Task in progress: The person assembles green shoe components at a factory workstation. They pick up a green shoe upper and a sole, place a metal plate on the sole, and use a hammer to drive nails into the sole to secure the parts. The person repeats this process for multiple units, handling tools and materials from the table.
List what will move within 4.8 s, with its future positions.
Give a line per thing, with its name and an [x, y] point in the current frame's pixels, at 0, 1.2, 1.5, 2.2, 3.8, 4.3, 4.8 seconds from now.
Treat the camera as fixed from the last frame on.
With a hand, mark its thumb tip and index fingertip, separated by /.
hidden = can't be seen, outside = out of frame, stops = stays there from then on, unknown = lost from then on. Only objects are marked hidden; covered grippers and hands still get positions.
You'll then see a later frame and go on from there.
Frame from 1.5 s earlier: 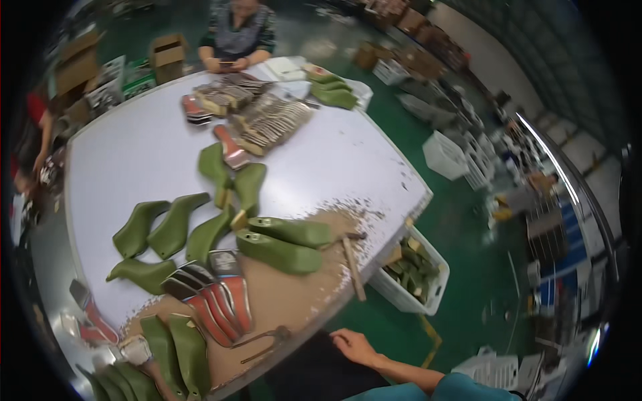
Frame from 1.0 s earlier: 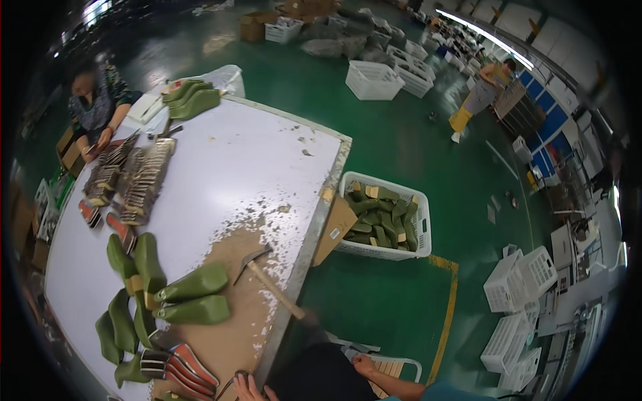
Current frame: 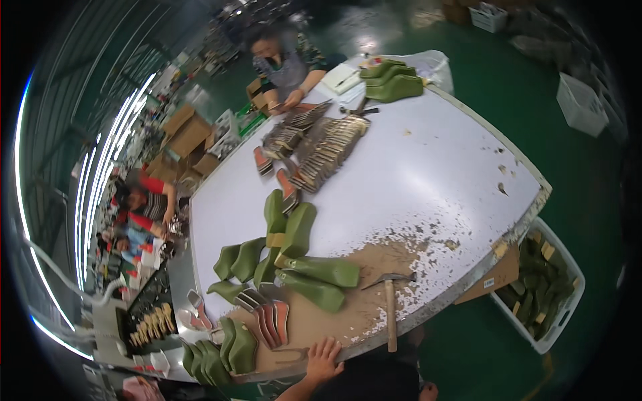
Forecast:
left hand: [343, 363]/[339, 344] outside outside outside/[342, 399] outside unknown
right hand: [427, 385]/[428, 384] [367, 328]/[364, 319] [370, 320]/[372, 307] [372, 390]/[372, 380] outside outside outside

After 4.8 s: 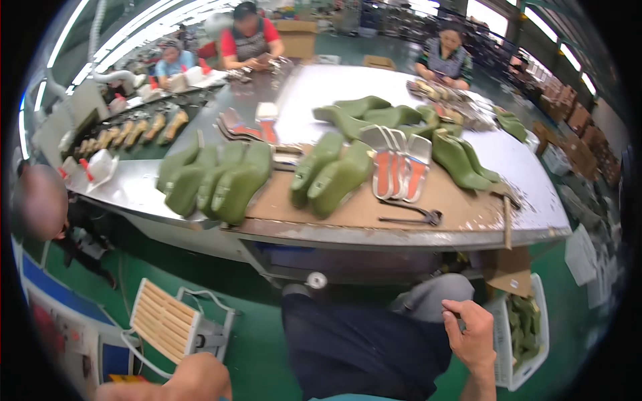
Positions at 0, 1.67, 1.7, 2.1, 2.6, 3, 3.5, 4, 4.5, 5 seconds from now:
pair of green shoe lasts: [187, 174] [177, 187] [176, 189] [183, 177] [187, 170] [164, 164] [148, 160] stops
pair of green shoe lasts: [235, 180] [235, 180] [235, 180] [235, 180] [235, 180] [235, 180] [235, 180] [231, 176] [185, 162] [183, 166]
right hand: [443, 317]/[446, 306] [340, 253]/[335, 241] [340, 253]/[335, 241] [347, 259]/[342, 247] [344, 260]/[339, 248] [341, 254]/[339, 244] [353, 262]/[349, 250] [359, 265]/[356, 255] [363, 259]/[362, 248] [379, 232]/[382, 216]

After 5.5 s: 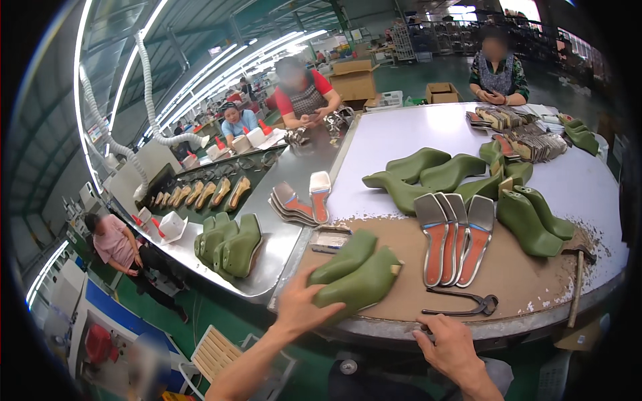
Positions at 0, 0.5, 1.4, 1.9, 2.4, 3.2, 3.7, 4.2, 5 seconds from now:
pair of green shoe lasts: [356, 273] [262, 260] stops
single green shoe last: [399, 191] [399, 191] [399, 191] [401, 192] [403, 238] [400, 244] stops
stack of orange and grey insoles: [454, 239] [453, 239] [474, 227] [483, 229] [485, 229] [487, 235] stops
small metal nail tin: [330, 240] [330, 240] [313, 246] stops
left hand: [338, 305]/[323, 287] [258, 272]/[240, 264] [324, 264]/[322, 244] [420, 204]/[409, 185] [410, 250]/[413, 235] [381, 274]/[377, 249] [385, 274]/[384, 250] [385, 284]/[386, 257] [321, 277]/[318, 264]
right hand: [416, 336]/[421, 321] [425, 297]/[434, 279] [477, 260]/[481, 249] [482, 268]/[484, 248] [482, 262]/[484, 242] [479, 391]/[477, 390] [458, 327]/[464, 314] [494, 325]/[492, 317] unknown

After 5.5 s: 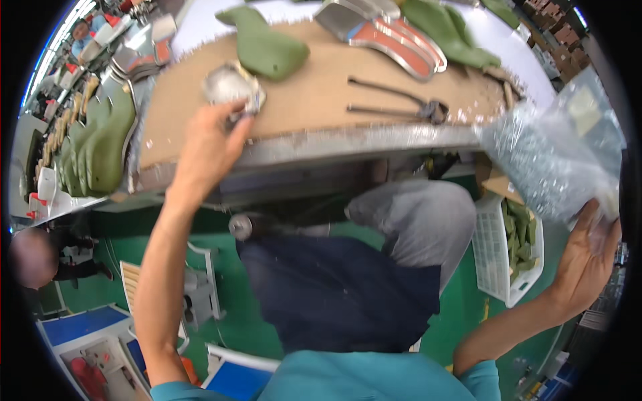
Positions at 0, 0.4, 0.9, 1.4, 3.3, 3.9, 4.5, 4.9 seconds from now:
clear plastic bag of nails: [557, 155] [513, 125] [359, 72] [330, 90] [272, 50] [280, 57] [277, 72] [274, 67]
left hand: [245, 120]/[242, 101] [305, 158]/[285, 93] [366, 164]/[308, 95] [316, 146]/[282, 116] [261, 96]/[309, 73] [271, 95]/[320, 78] [270, 96]/[306, 73] [255, 93]/[299, 65]

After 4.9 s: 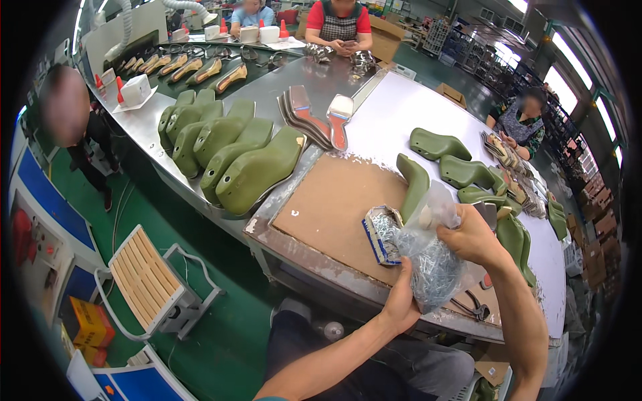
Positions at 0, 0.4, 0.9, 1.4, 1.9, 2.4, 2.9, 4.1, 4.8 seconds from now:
clear plastic bag of nails: [431, 251] [434, 245] [435, 247] [431, 251] [434, 252] [432, 255] [433, 250] [440, 257] [444, 263]
left hand: [407, 255]/[437, 252] [412, 255]/[441, 250] [411, 256]/[440, 251] [412, 259]/[440, 252] [409, 263]/[437, 255] [412, 268]/[439, 261] [417, 264]/[444, 259] [419, 271]/[441, 269] [417, 274]/[433, 274]
right hand: [439, 232]/[427, 224] [435, 219]/[431, 211] [435, 227]/[431, 224] [433, 229]/[426, 221] [435, 228]/[428, 219] [433, 231]/[428, 222] [436, 228]/[428, 216] [450, 237]/[443, 226] [457, 245]/[454, 236]

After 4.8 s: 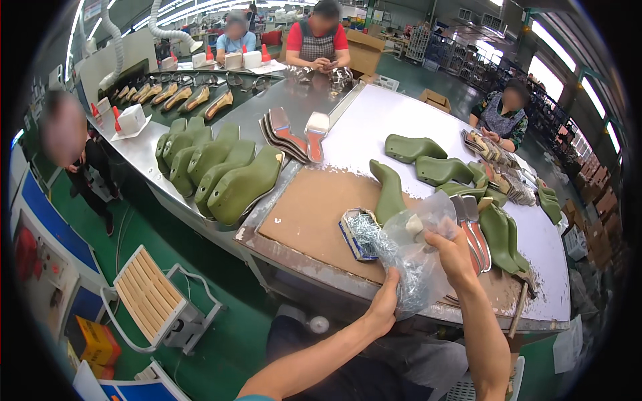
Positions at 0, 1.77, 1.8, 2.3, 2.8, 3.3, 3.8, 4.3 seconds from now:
small metal nail tin: [362, 235] [362, 235] [362, 235] [358, 234] [359, 234] [355, 231] [340, 214] [341, 215]
clear plastic bag of nails: [417, 254] [452, 262] stops
left hand: [393, 267]/[412, 267] [328, 240]/[328, 231] [331, 241]/[331, 233] [333, 240]/[328, 234] [332, 235]/[332, 229] [329, 225]/[332, 219] [329, 240]/[329, 234] [328, 217]/[329, 210]
right hand: [426, 235]/[423, 226] [485, 253]/[481, 239] [485, 254]/[481, 239] [486, 257]/[482, 242] stops

